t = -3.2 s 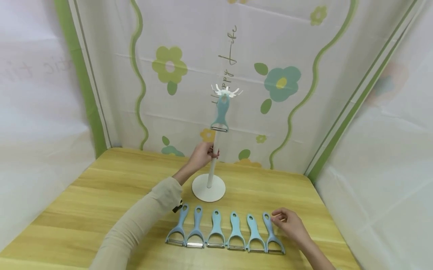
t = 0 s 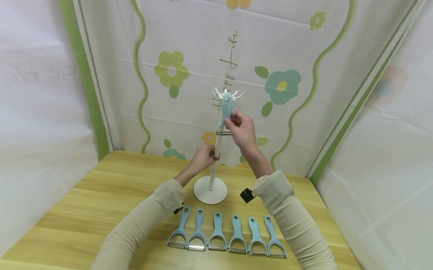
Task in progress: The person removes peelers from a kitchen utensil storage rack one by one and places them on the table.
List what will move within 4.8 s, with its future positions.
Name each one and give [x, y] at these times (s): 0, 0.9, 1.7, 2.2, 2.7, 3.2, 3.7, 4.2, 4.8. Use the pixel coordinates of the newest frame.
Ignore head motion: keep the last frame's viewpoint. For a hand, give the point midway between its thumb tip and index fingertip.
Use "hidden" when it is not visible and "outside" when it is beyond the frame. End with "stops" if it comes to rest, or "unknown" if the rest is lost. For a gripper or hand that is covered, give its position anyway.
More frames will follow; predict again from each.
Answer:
light blue Y-shaped peeler: [227, 116] [232, 117] [245, 132] [251, 143] [255, 156] [259, 169] [267, 181] [277, 195] [287, 209]
right hand: [225, 118] [230, 119] [243, 136] [248, 147] [254, 162] [259, 174] [266, 186] [277, 200] [287, 214]

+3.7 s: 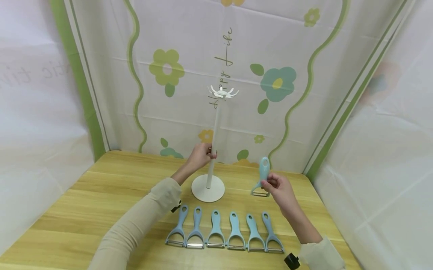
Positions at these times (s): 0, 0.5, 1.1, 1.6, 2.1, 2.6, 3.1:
light blue Y-shaped peeler: [263, 178] [274, 192] [284, 206] [288, 219] [289, 226] [288, 231] [287, 232]
right hand: [263, 183] [274, 196] [284, 210] [290, 220] [292, 227] [291, 232] [289, 234]

